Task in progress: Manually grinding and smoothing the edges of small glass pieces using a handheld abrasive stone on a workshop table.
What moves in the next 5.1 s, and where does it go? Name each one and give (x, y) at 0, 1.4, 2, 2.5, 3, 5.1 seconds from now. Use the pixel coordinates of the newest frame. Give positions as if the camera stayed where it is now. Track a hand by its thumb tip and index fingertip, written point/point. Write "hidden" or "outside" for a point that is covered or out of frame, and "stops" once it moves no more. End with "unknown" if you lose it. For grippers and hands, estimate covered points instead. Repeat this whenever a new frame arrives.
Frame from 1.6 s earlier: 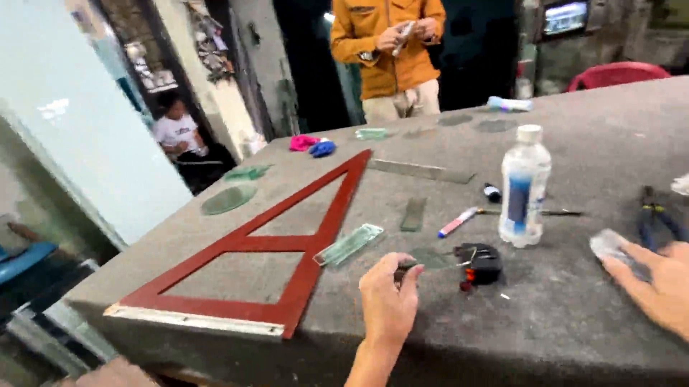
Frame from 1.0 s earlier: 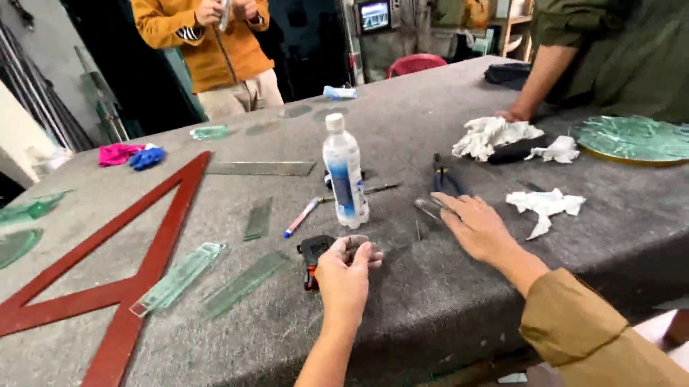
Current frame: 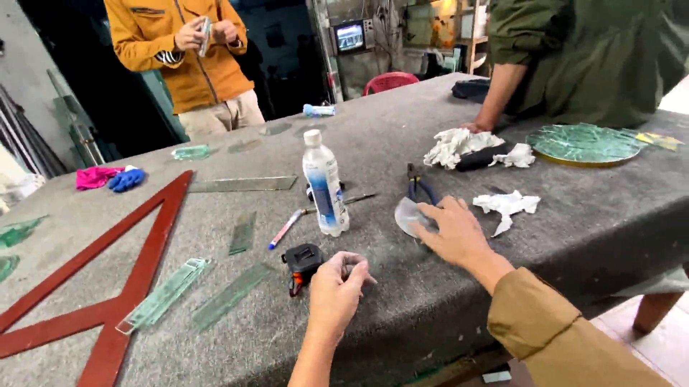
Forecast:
grey half-round abrasive stone: (412, 217) outside outside outside outside hidden
plastic water bottle with blue label: (325, 185) hidden outside outside outside (299, 189)
small clear glass strip: (377, 258) hidden hidden hidden hidden (383, 287)
right hand: (412, 224)/(415, 206) outside outside outside outside unknown

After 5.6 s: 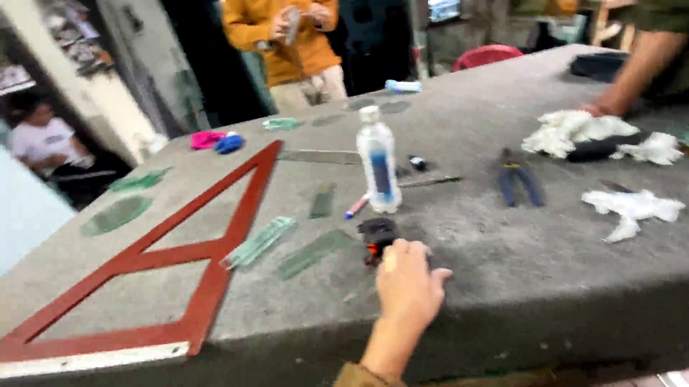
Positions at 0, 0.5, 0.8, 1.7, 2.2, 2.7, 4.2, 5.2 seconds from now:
grey half-round abrasive stone: hidden outside (522, 210) (490, 211) (453, 228) (457, 226) (456, 232) (465, 226)
small clear glass strip: (445, 249) (442, 232) (462, 230) (457, 241) (432, 245) (435, 243) (430, 249) (439, 243)
left hand: (447, 272)/(427, 258) (439, 236)/(434, 245) (441, 226)/(445, 227) (447, 241)/(441, 243) (443, 243)/(442, 253) (440, 250)/(441, 257) (438, 249)/(438, 256) (445, 239)/(421, 257)

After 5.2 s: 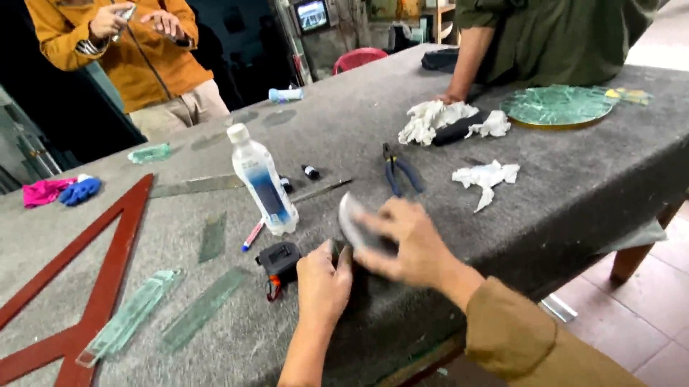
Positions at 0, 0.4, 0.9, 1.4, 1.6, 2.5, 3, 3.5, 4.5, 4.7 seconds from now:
grey half-round abrasive stone: (362, 227) (380, 200) (354, 238) (401, 195) (380, 209) (378, 221) (382, 234) (374, 228) (392, 221) (380, 238)
small clear glass strip: (343, 249) (356, 236) (336, 254) (367, 238) (353, 247) (358, 241) (359, 245) (343, 253) (361, 245) (353, 250)
left hand: (348, 243)/(330, 269) (348, 246)/(347, 258) (346, 250)/(347, 259) (350, 244)/(357, 250) (350, 245)/(349, 259) (346, 248)/(349, 247) (343, 257)/(347, 255) (345, 267)/(345, 248) (338, 254)/(348, 252) (336, 254)/(346, 247)
right hand: (361, 239)/(358, 202) (366, 227)/(373, 199) (354, 258)/(350, 220) (377, 215)/(390, 195) (375, 224)/(379, 195) (382, 236)/(374, 212) (392, 257)/(375, 225) (375, 256)/(368, 224) (383, 237)/(378, 208) (385, 253)/(370, 218)

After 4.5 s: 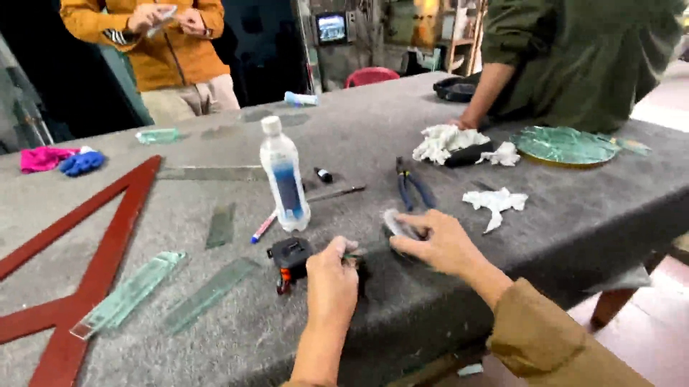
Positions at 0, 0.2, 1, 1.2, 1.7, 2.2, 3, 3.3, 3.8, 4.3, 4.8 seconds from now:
grey half-round abrasive stone: (402, 229) (390, 243) (373, 254) (389, 224) (408, 219) (407, 222) (402, 207) (389, 203) (395, 198) (381, 207) (418, 191)
small clear glass strip: (368, 249) (359, 253) (345, 253) (362, 249) (364, 242) (365, 232) (368, 212) (363, 213) (366, 216) (353, 221) (359, 214)
left hand: (344, 255)/(354, 254) (342, 254)/(353, 249) (343, 250)/(349, 253) (346, 251)/(352, 250) (344, 253)/(352, 250) (352, 229)/(349, 234) (366, 218)/(367, 209) (367, 226)/(368, 218) (367, 225)/(366, 221) (361, 227)/(360, 225) (357, 217)/(350, 217)
right hand: (392, 243)/(388, 216) (393, 258)/(381, 224) (383, 276)/(369, 234) (386, 246)/(386, 218) (395, 232)/(403, 213) (401, 245)/(407, 207) (389, 230)/(407, 185) (376, 220)/(398, 179) (377, 217)/(399, 178) (372, 219)/(391, 179) (401, 192)/(426, 168)

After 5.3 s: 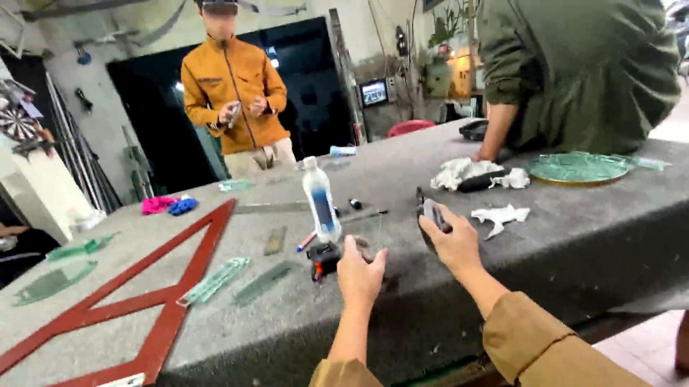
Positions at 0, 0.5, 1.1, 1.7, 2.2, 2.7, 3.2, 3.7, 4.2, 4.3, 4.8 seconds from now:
grey half-round abrasive stone: (432, 220) (433, 223) (376, 228) (413, 199) (423, 213) (372, 219) (384, 225) (401, 213) (401, 209) (389, 233) (400, 212)
small clear glass strip: (371, 236) (371, 240) (364, 247) (370, 236) (372, 240) (360, 244) (368, 248) (378, 235) (378, 240) (370, 254) (377, 241)
left hand: (386, 251)/(366, 245) (371, 240)/(370, 234) (368, 250)/(377, 249) (368, 243)/(377, 244) (370, 243)/(378, 237) (370, 244)/(369, 238) (375, 244)/(382, 246) (378, 248)/(382, 244) (380, 248)/(384, 246) (380, 249)/(378, 237) (379, 248)/(384, 239)
right hand: (418, 219)/(436, 208) (422, 218)/(440, 205) (367, 238)/(382, 206) (400, 217)/(413, 186) (410, 227)/(420, 197) (366, 238)/(375, 199) (376, 237)/(386, 201) (385, 236)/(394, 197) (381, 239)/(388, 198) (382, 251)/(388, 206) (385, 239)/(394, 200)

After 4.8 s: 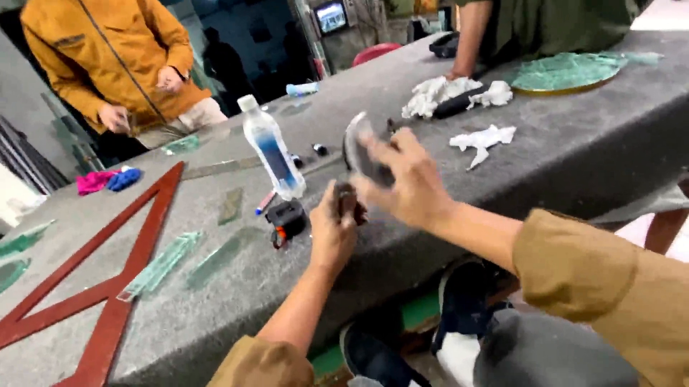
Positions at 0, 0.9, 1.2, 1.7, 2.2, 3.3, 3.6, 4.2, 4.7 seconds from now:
grey half-round abrasive stone: (366, 154) (389, 161) (379, 181) (337, 214) (330, 218) (357, 210) (376, 185) (364, 191) (376, 184)
small clear glass strip: (344, 191) (323, 189) (338, 204) hidden hidden hidden (340, 213) stops
left hand: (348, 198)/(353, 188) (334, 205)/(326, 200) (334, 208)/(328, 206) (346, 218)/(346, 213) (349, 224)/(349, 221) (342, 229)/(347, 225) (346, 219)/(350, 222) (346, 213)/(351, 212) (348, 216)/(349, 210)
right hand: (352, 189)/(357, 139) (382, 189)/(384, 139) (373, 212)/(370, 161) (335, 246)/(325, 194) (332, 251)/(323, 200) (359, 235)/(350, 196) (364, 208)/(366, 175) (358, 217)/(361, 182) (359, 202)/(367, 178)

